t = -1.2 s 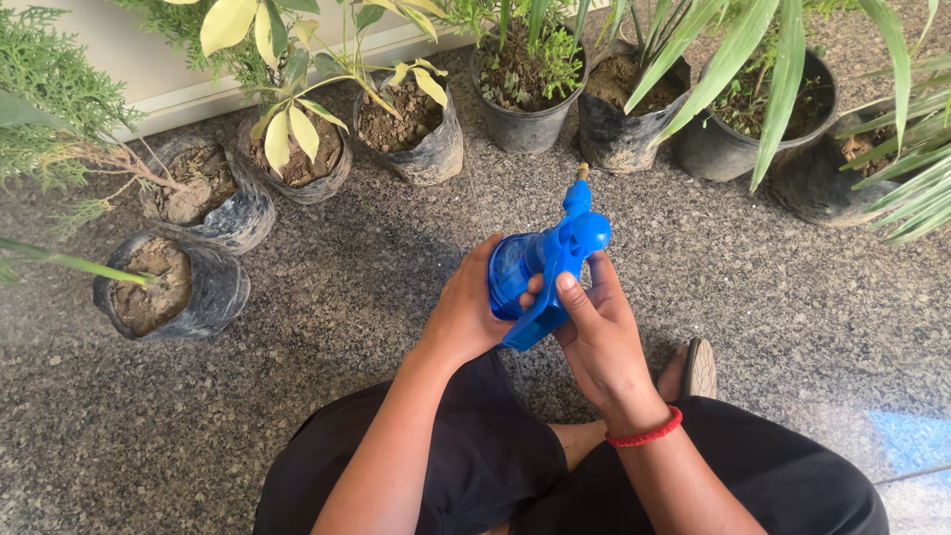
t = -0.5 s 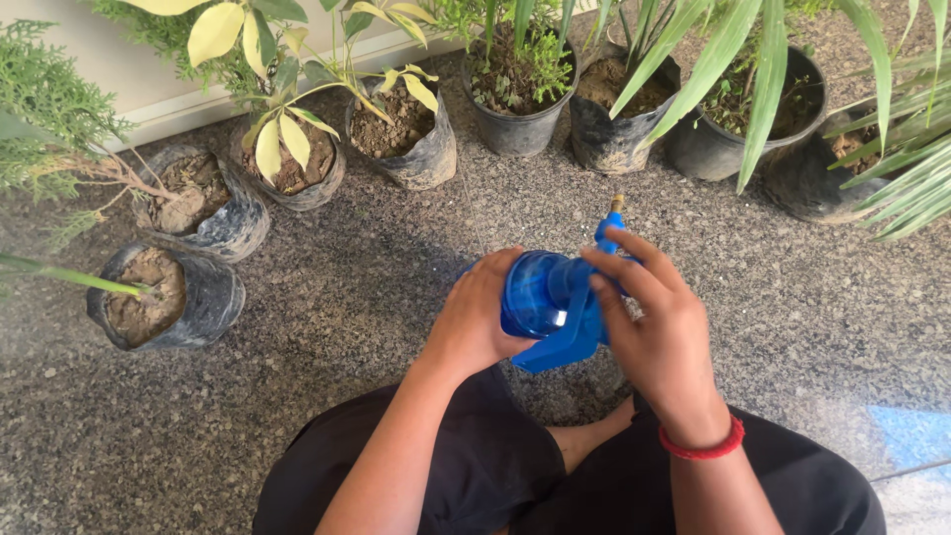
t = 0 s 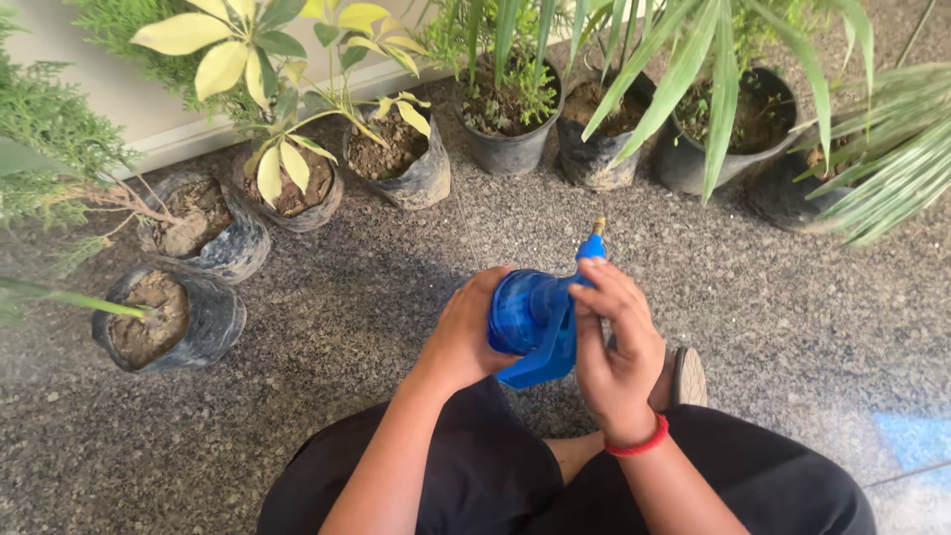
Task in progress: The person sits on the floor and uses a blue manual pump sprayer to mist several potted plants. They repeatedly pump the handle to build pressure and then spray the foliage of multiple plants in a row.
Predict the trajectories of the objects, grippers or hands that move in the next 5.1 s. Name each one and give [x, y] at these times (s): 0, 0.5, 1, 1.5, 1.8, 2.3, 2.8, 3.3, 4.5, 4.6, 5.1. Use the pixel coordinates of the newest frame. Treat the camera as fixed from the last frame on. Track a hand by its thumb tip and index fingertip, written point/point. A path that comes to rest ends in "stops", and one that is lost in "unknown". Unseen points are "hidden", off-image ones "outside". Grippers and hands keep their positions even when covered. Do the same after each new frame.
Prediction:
blue pump spray bottle: [535, 312] [543, 311] [546, 314] [542, 317] [549, 321] [554, 324] [542, 329] [543, 332] [554, 327] [560, 326] [555, 319]
left hand: [529, 358]/[507, 265] [538, 358]/[509, 267] [539, 363]/[510, 269] [532, 362]/[509, 272] [537, 365]/[517, 271] [545, 369]/[524, 278] [537, 376]/[520, 277] [537, 380]/[524, 283] [544, 372]/[523, 277] [545, 373]/[527, 278] [551, 367]/[523, 274]
right hand: [592, 298]/[588, 287] [599, 294]/[614, 281] [615, 297]/[643, 268] [631, 297]/[664, 272] [682, 299]/[735, 280] [635, 286]/[688, 248] [585, 297]/[642, 236] [599, 300]/[592, 267] [616, 292]/[595, 270] [706, 289]/[691, 268] [629, 285]/[622, 259]

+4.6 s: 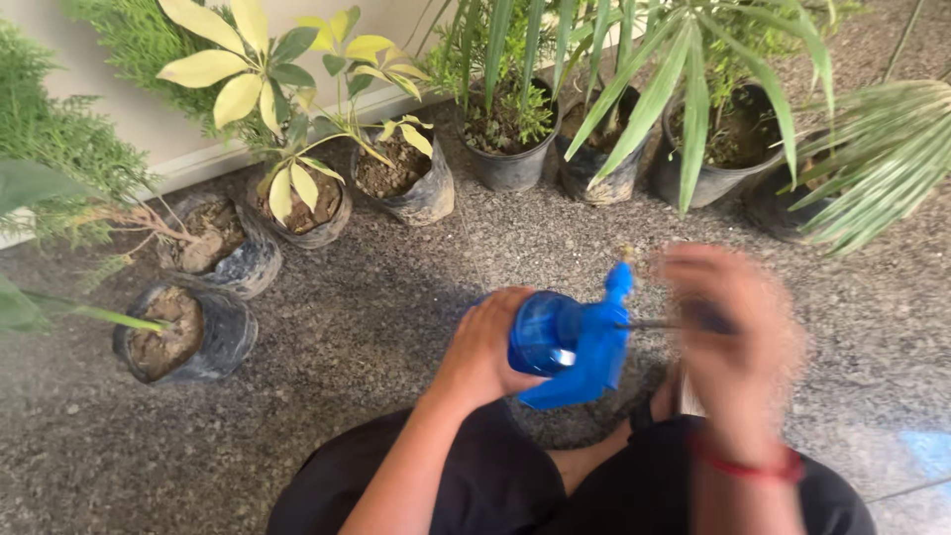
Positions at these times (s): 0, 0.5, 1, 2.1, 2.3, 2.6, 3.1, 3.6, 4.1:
right hand: [693, 295]/[677, 275] [622, 292]/[614, 268] [581, 295]/[578, 262] [607, 299]/[596, 274] [697, 301]/[694, 283] [639, 289]/[630, 267] [673, 295]/[680, 247] [749, 282]/[802, 221] [704, 275]/[724, 244]

